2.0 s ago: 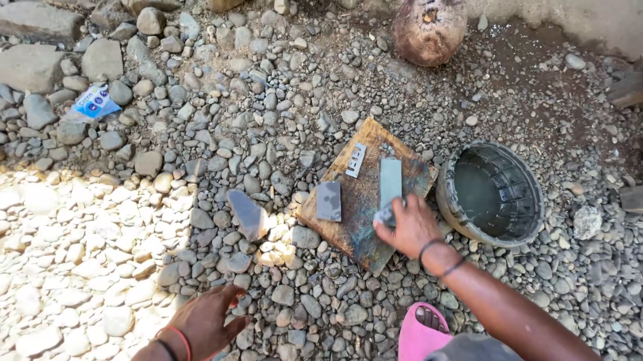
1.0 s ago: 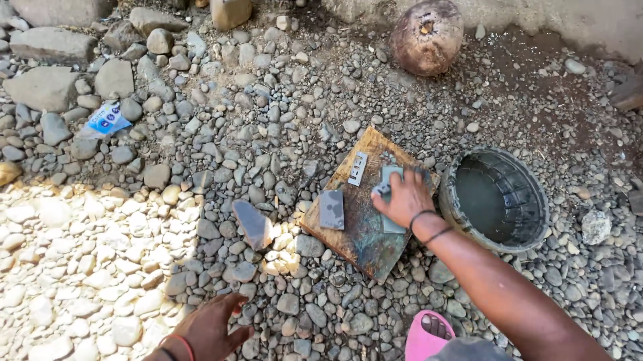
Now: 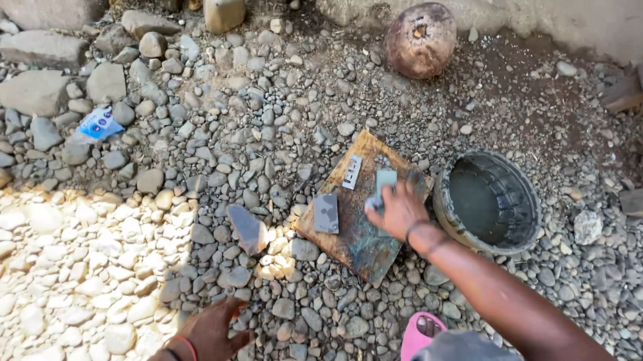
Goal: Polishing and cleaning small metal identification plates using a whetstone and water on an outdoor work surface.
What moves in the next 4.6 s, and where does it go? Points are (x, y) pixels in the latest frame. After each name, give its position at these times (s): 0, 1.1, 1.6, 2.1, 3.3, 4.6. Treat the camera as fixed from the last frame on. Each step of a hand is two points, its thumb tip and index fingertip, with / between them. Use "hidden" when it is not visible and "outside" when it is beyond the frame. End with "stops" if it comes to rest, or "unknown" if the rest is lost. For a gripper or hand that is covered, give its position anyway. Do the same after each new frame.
small slotted metal plate: (376, 202) (380, 195) (375, 219) (379, 211) (376, 193) (378, 196)
right hand: (367, 210)/(388, 199) (373, 207)/(393, 191) (369, 231)/(388, 208) (371, 219)/(391, 203) (369, 199)/(389, 187) (371, 203)/(389, 190)

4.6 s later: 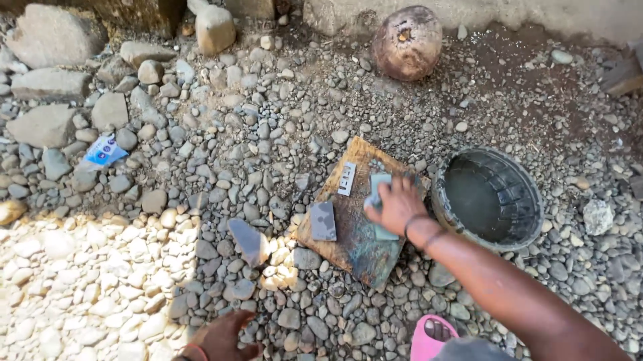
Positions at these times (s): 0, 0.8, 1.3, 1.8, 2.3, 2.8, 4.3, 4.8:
small slotted metal plate: (374, 200) (370, 196) (374, 236) (370, 193) (373, 239) (376, 201) (374, 191) (371, 241)
left hand: (259, 349)/(253, 315) (265, 345)/(256, 314) (263, 333)/(255, 310) (266, 337)/(259, 310) (264, 338)/(255, 311) (262, 346)/(253, 316) (264, 340)/(258, 309) (263, 336)/(255, 309)
right hand: (367, 207)/(385, 193) (363, 206)/(380, 189) (367, 239)/(383, 218) (363, 209)/(379, 193) (368, 239)/(383, 213) (370, 208)/(387, 195) (369, 197)/(387, 181) (367, 241)/(380, 214)

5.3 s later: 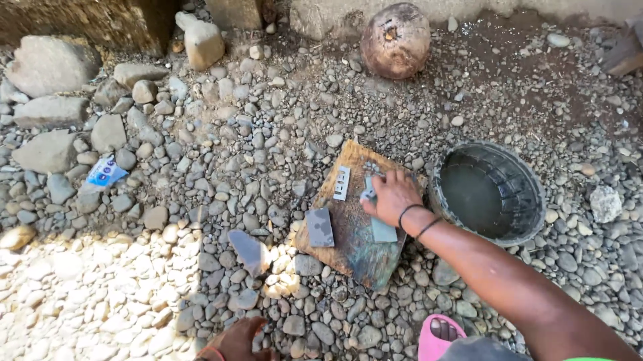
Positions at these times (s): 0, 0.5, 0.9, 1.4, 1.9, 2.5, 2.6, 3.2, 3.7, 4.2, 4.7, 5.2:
small slotted metal plate: (370, 194) (372, 237) (369, 245) (370, 193) (372, 239) (368, 201) (370, 243) (371, 200) (371, 240) (368, 192) (374, 239) (380, 151)
left hand: (271, 352)/(263, 322) (268, 347)/(261, 316) (265, 342)/(258, 316) (270, 354)/(262, 322) (266, 343)/(262, 318) (271, 351)/(265, 320) (271, 352)/(264, 320) (272, 355)/(266, 322) (266, 351)/(260, 319) (268, 353)/(263, 319) (271, 346)/(264, 315) (293, 284)/(279, 258)
right hand: (363, 208)/(380, 193) (368, 246)/(381, 220) (363, 246)/(376, 219) (363, 207)/(379, 190) (369, 240)/(382, 215) (362, 210)/(379, 192) (364, 246)/(377, 218) (364, 205)/(383, 193) (366, 254)/(378, 227) (362, 205)/(379, 190) (370, 239)/(386, 216) (396, 157)/(371, 154)

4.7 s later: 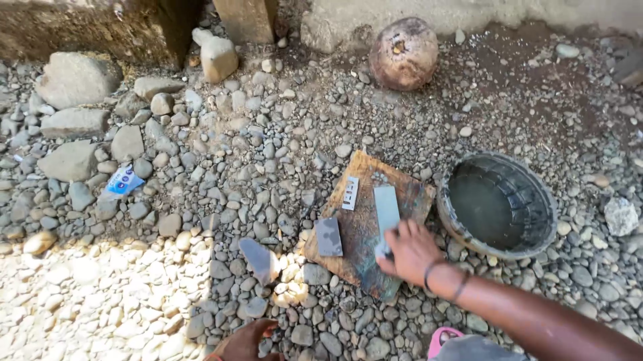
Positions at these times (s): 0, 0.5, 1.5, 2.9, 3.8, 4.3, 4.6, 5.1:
small slotted metal plate: (384, 248) (389, 161) (525, 289) (487, 181) (523, 194) (492, 188) (436, 239) (422, 268)
left hand: (281, 354)/(274, 322) (304, 292)/(289, 266) (497, 319)/(495, 293) (428, 269)/(413, 228) (478, 206)/(471, 209) (414, 217)/(405, 204) (439, 254)/(422, 231) (419, 270)/(408, 263)
right hand: (379, 248)/(395, 225) (405, 167)/(381, 164) (574, 271)/(452, 256) (483, 193)/(492, 176) (517, 209)/(535, 183) (488, 213)/(502, 178) (436, 272)/(454, 217) (423, 301)/(437, 245)

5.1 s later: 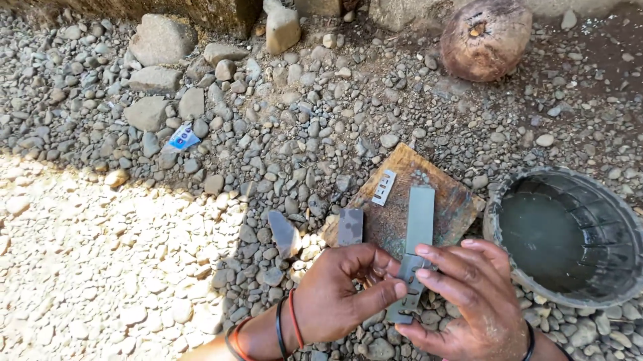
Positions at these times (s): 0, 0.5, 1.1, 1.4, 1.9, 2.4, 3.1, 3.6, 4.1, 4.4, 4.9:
small slotted metal plate: (407, 289) (404, 298) (404, 302) (411, 303) (420, 300) (426, 298) (441, 298) (442, 298) (435, 303) (428, 313) (424, 315)
left hand: (402, 290)/(397, 279) (407, 290)/(392, 282) (401, 279)/(393, 285) (406, 276)/(405, 284) (412, 285)/(416, 279) (415, 305)/(424, 277) (426, 346)/(435, 278) (428, 340)/(439, 279) (427, 327)/(432, 290) (430, 315)/(425, 297) (428, 303)/(417, 302)
right hand: (399, 324)/(426, 269) (396, 332)/(421, 278) (399, 336)/(423, 281) (404, 341)/(432, 278) (407, 341)/(440, 275) (412, 340)/(447, 270) (429, 338)/(462, 277) (433, 338)/(462, 279) (423, 338)/(458, 287) (423, 334)/(452, 288) (416, 345)/(448, 289)

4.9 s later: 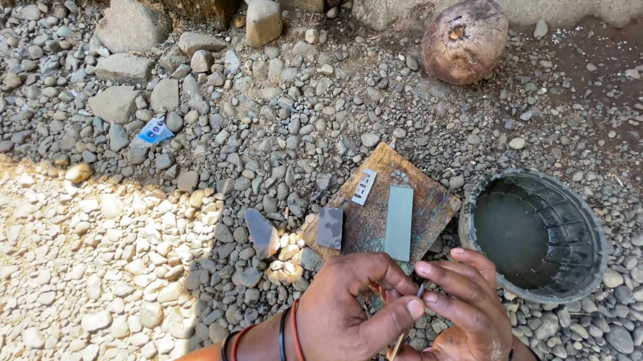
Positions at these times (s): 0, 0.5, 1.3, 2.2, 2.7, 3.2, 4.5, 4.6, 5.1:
small slotted metal plate: (410, 319) (529, 204) (402, 234) (390, 228) (388, 218) (386, 258) (386, 218) (383, 258) (389, 218)
left hand: (415, 307)/(404, 305) (357, 256)/(358, 239) (283, 266)/(278, 251) (187, 303)/(180, 289) (191, 294)/(183, 283) (193, 296)/(183, 283) (202, 293)/(192, 279) (201, 291)/(191, 277) (204, 295)/(193, 282)
right hand: (401, 349)/(434, 292) (508, 224)/(561, 184) (394, 254)/(409, 222) (378, 239)/(402, 223) (377, 237)/(399, 217) (375, 263)/(394, 236) (374, 239)/(398, 219) (375, 267)/(396, 241) (380, 230)/(399, 211)

